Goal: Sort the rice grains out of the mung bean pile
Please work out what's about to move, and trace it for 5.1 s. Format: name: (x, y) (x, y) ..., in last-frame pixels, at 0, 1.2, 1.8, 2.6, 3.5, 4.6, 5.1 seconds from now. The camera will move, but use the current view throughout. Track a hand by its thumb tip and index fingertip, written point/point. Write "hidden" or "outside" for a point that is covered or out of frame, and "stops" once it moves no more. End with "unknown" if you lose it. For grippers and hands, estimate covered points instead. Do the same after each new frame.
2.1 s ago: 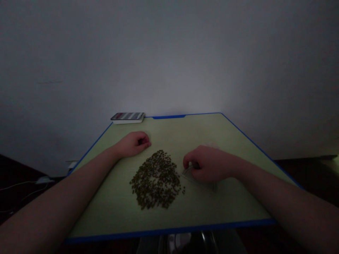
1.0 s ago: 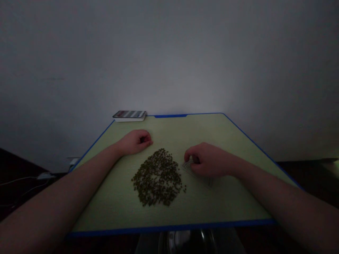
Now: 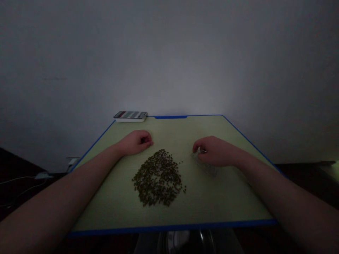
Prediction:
clear plastic protractor: (204, 162) (204, 158) (214, 152) (192, 139) (191, 164) (191, 170) (196, 176)
right hand: (201, 156)/(194, 154) (200, 151)/(195, 149) (211, 147)/(205, 145) (195, 133)/(186, 128) (194, 159)/(184, 160) (193, 163)/(183, 164) (197, 168)/(187, 171)

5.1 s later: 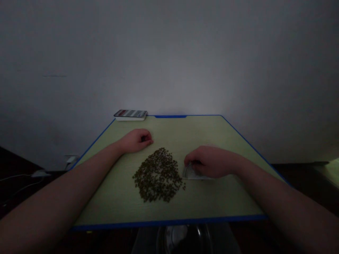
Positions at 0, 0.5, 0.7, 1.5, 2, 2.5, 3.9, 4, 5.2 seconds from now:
clear plastic protractor: (195, 174) (194, 174) (196, 176) (195, 182) (193, 187) (193, 192) (194, 200) (194, 201) (189, 210)
small cluster of mung beans: (184, 186) (184, 186) (184, 186) (184, 191) (185, 195) (185, 199) (187, 207) (187, 208) hidden
right hand: (196, 167)/(187, 169) (194, 167)/(185, 168) (195, 169)/(186, 171) (193, 175)/(183, 177) (197, 180)/(185, 182) (196, 184)/(185, 188) (194, 192)/(180, 193) (193, 192)/(177, 195) (196, 207)/(184, 194)

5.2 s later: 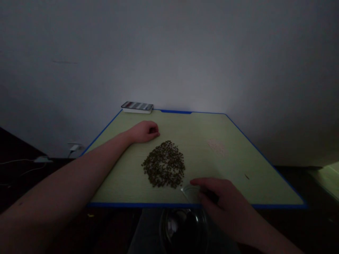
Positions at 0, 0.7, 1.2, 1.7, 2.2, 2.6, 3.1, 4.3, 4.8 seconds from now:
clear plastic protractor: (193, 195) (205, 184) (198, 188) (193, 187) (200, 198) (191, 194) (190, 192) (192, 188) (193, 187)
right hand: (200, 193)/(188, 183) (209, 179)/(199, 171) (199, 181)/(185, 183) (195, 179)/(181, 177) (200, 190)/(187, 190) (199, 193)/(188, 183) (198, 192)/(188, 193) (199, 183)/(189, 174) (199, 183)/(189, 175)

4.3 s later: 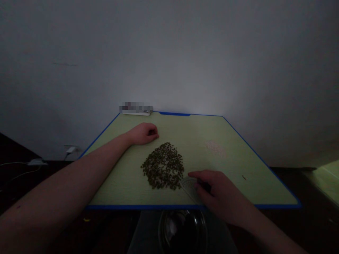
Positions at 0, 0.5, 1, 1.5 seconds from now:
clear plastic protractor: (191, 189) (191, 189) (194, 187) (197, 183)
right hand: (198, 184)/(188, 175) (198, 184)/(187, 176) (201, 182)/(191, 174) (202, 177)/(193, 170)

